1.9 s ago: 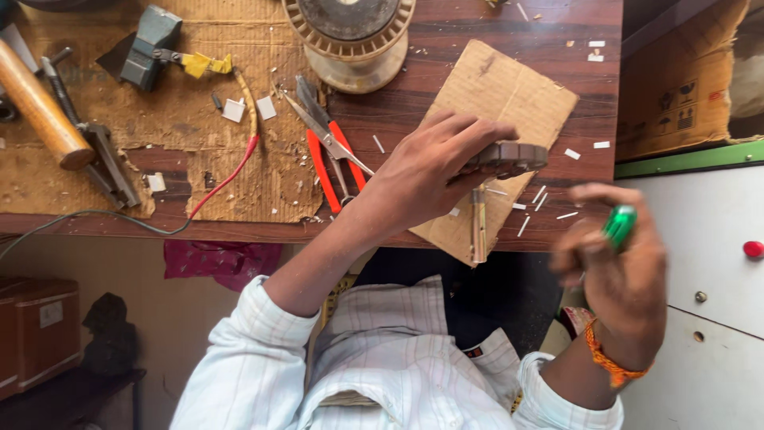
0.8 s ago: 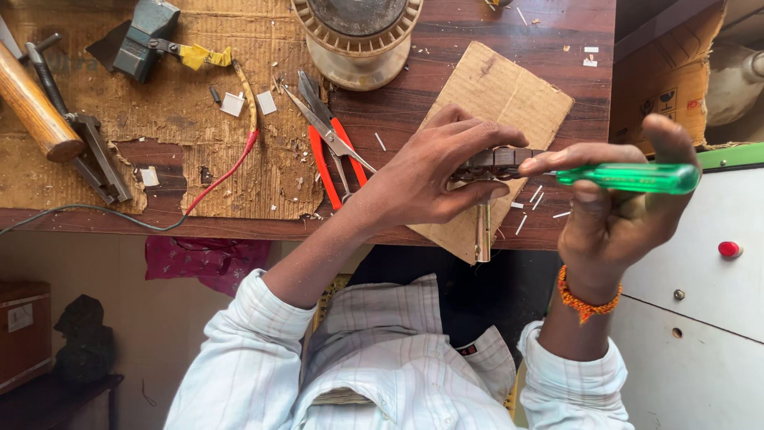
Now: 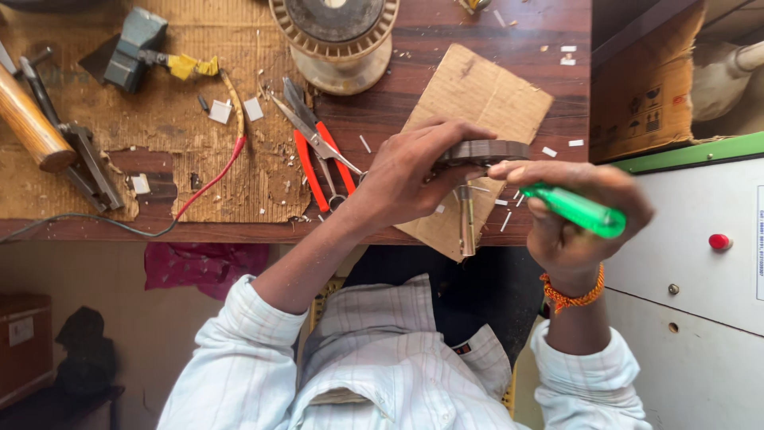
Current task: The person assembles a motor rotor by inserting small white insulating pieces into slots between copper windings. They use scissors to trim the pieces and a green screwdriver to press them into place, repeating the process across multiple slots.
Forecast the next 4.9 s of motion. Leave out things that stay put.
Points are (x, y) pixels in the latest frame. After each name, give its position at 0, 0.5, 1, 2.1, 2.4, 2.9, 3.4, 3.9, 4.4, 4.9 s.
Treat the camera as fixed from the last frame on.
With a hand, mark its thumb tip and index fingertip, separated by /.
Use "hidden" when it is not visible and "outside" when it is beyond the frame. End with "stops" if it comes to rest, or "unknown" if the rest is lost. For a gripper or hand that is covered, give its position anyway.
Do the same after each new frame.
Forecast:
round motor rotor with copper windings and shaft: (474, 153) (469, 159) (465, 158) (466, 158) (475, 131) (458, 120) stops
green-handled screwdriver: (549, 199) (598, 172) (586, 182) (610, 155) (480, 103) stops
steel scissors: (319, 143) (319, 143) (319, 143) (319, 143) (319, 143) (319, 143) (319, 143) (321, 140) (580, 264) (627, 273)
red-handled cutting pliers: (314, 145) (314, 145) (314, 145) (314, 145) (314, 145) (314, 145) (314, 145) (314, 145) (314, 145) (251, 133)
small white insulating piece: (253, 109) (253, 109) (253, 109) (253, 109) (253, 109) (253, 109) (235, 132) (216, 158) (336, 185) (367, 216)
left hand: (476, 173)/(490, 134) (459, 178)/(481, 141) (459, 179)/(479, 140) (462, 180)/(478, 142) (467, 152)/(484, 112) (278, 78)/(264, 59) (246, 124)/(248, 103) (205, 147)/(217, 138) (339, 175)/(334, 167) (268, 135)/(273, 123)
right hand: (544, 198)/(623, 166) (592, 174)/(705, 168) (580, 171)/(657, 168) (591, 144)/(679, 104) (555, 113)/(586, 72) (530, 175)/(524, 170) (333, 196)/(337, 149) (355, 183)/(354, 142) (575, 284)/(584, 241) (629, 275)/(621, 286)

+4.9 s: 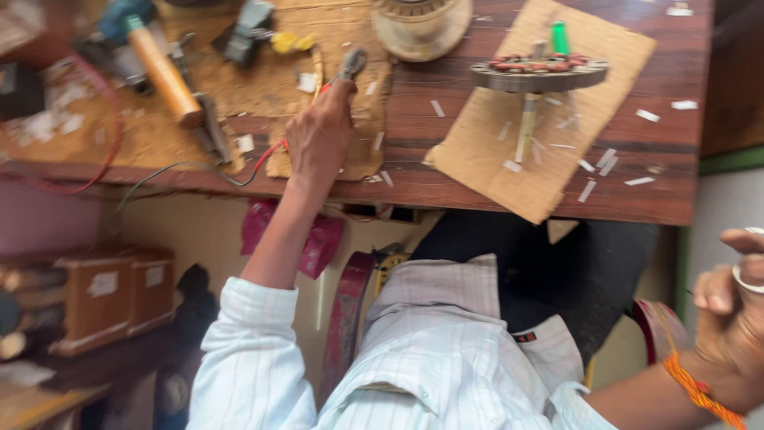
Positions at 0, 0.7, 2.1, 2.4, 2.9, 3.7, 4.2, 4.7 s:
steel scissors: (752, 263) (623, 220) (509, 244) (507, 242) (504, 236) (644, 222) (622, 246) (642, 252)
red-handled cutting pliers: (334, 96) (299, 84) stops
small white insulating piece: (433, 172) (474, 217) (509, 196) (505, 195) (497, 185) (525, 237) (528, 233) (530, 229)
left hand: (348, 98)/(353, 86) (472, 207)/(475, 191) (506, 187)/(512, 180) (502, 184)/(501, 187) (494, 172)/(497, 175) (520, 246)/(551, 179) (534, 251)/(541, 230) (533, 243)/(541, 224)
right hand: (755, 267)/(742, 280) (519, 260)/(536, 207) (485, 318)/(474, 259) (482, 318)/(471, 264) (481, 306)/(473, 260) (544, 247)/(561, 210) (536, 258)/(548, 239) (538, 240)/(568, 232)

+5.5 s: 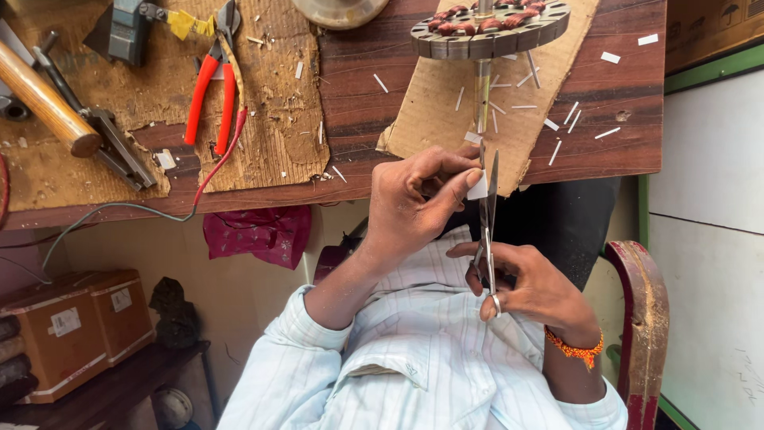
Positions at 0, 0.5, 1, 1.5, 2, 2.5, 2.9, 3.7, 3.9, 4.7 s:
steel scissors: (488, 236) (482, 225) (609, 206) (486, 213) (479, 211) (484, 212) (566, 207) (583, 81) stops
small white insulating piece: (477, 186) (464, 177) (487, 160) (487, 168) (469, 172) (473, 175) (445, 144) (484, 168) (484, 161) (491, 152)
left hand: (473, 176)/(473, 169) (461, 163)/(461, 158) (469, 162)/(468, 152) (476, 167)/(478, 152) (463, 166)/(463, 161) (466, 171)/(465, 167) (433, 141)/(440, 135) (472, 171)/(474, 163) (480, 162)/(482, 151) (481, 162)/(479, 151)
right hand: (478, 317)/(454, 258) (474, 304)/(461, 259) (532, 282)/(518, 201) (462, 289)/(457, 228) (461, 279)/(452, 236) (464, 283)/(457, 238) (545, 262)/(550, 217) (496, 174)/(500, 159) (492, 165)/(499, 150) (499, 152)/(502, 130)

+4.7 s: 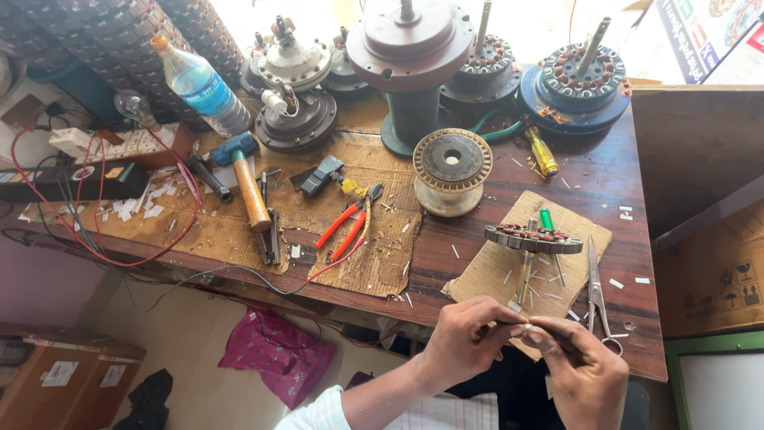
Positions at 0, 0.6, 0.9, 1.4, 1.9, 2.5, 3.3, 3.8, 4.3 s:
small white insulating piece: (528, 327) (519, 320) (528, 321) (516, 316) hidden hidden (517, 369) (515, 365) (587, 357)
left hand: (519, 330)/(519, 320) (515, 321)/(521, 309) (520, 320)/(532, 311) (511, 318)/(514, 310) (514, 324)/(516, 324) (508, 319)/(512, 313) (507, 383)/(516, 354) (511, 368)/(513, 358) (534, 258)/(553, 233)
right hand: (533, 330)/(537, 316) (525, 321)/(527, 312) (536, 320)/(544, 308) (523, 321)/(531, 310) (518, 334)/(533, 328) (520, 322)/(516, 313) (526, 372)/(528, 367) (526, 367)/(517, 364) (595, 358)/(598, 350)

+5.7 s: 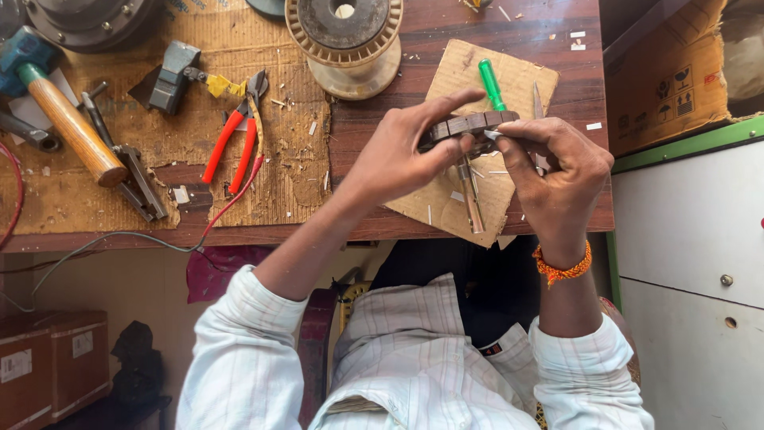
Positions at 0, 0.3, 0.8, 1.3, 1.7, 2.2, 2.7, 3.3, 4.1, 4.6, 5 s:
round motor rotor with copper windings and shaft: (466, 129) (471, 130) (482, 125) (485, 124) (486, 125) (489, 119) (485, 111) (464, 153) (467, 190) (463, 180) (466, 184)
left hand: (464, 145)/(477, 90) (465, 151)/(482, 118) (483, 147)/(490, 114) (490, 145)/(493, 121) (488, 146)/(491, 122) (491, 138)/(490, 121) (490, 127)/(486, 116) (460, 163)/(493, 131) (472, 231)/(467, 186) (470, 192)/(447, 162) (466, 215)/(454, 186)
right hand: (502, 138)/(508, 128) (502, 143)/(506, 131) (507, 150)/(506, 137) (519, 147)/(517, 132) (516, 154)/(510, 133) (509, 147)/(507, 128) (522, 145)/(503, 119) (483, 164)/(490, 146) (471, 217)/(493, 175) (463, 190)/(471, 156) (476, 213)/(481, 177)

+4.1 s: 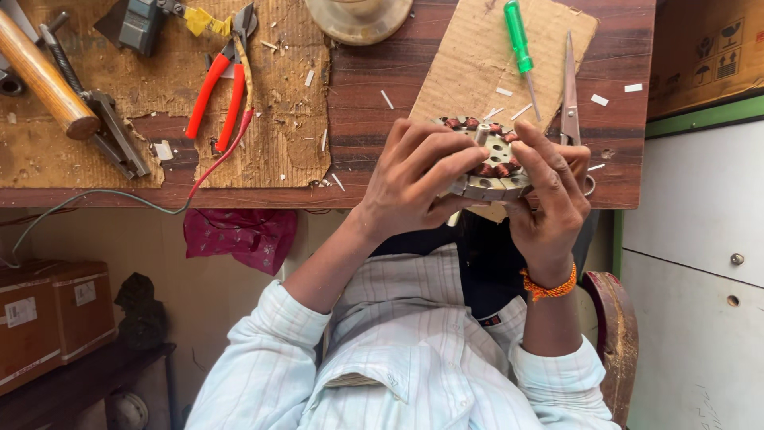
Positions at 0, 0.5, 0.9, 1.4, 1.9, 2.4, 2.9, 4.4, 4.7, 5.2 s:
round motor rotor with copper windings and shaft: (483, 159) (474, 148) (476, 154) (478, 158) (477, 158) (467, 160) (464, 162) (472, 167) stops
green-handled screwdriver: (523, 60) (523, 60) (523, 60) (523, 60) (523, 60) (523, 60) (523, 60) (660, 204) (597, 222) (579, 217)
left hand: (483, 202)/(482, 153) (485, 160)/(462, 124) (477, 185)/(467, 152) (476, 199)/(476, 163) (475, 195)/(471, 159) (467, 193)/(467, 165) (457, 205)/(467, 182) (468, 209)/(480, 174) (468, 210)/(478, 177) (463, 207)/(499, 177)
right hand: (483, 187)/(513, 141) (476, 157)/(490, 119) (488, 184)/(498, 143) (495, 178)/(508, 156) (501, 186)/(511, 147) (497, 165)/(528, 139) (489, 179)/(519, 163) (624, 197)/(662, 171) (579, 218)/(624, 200) (547, 212)/(582, 190)

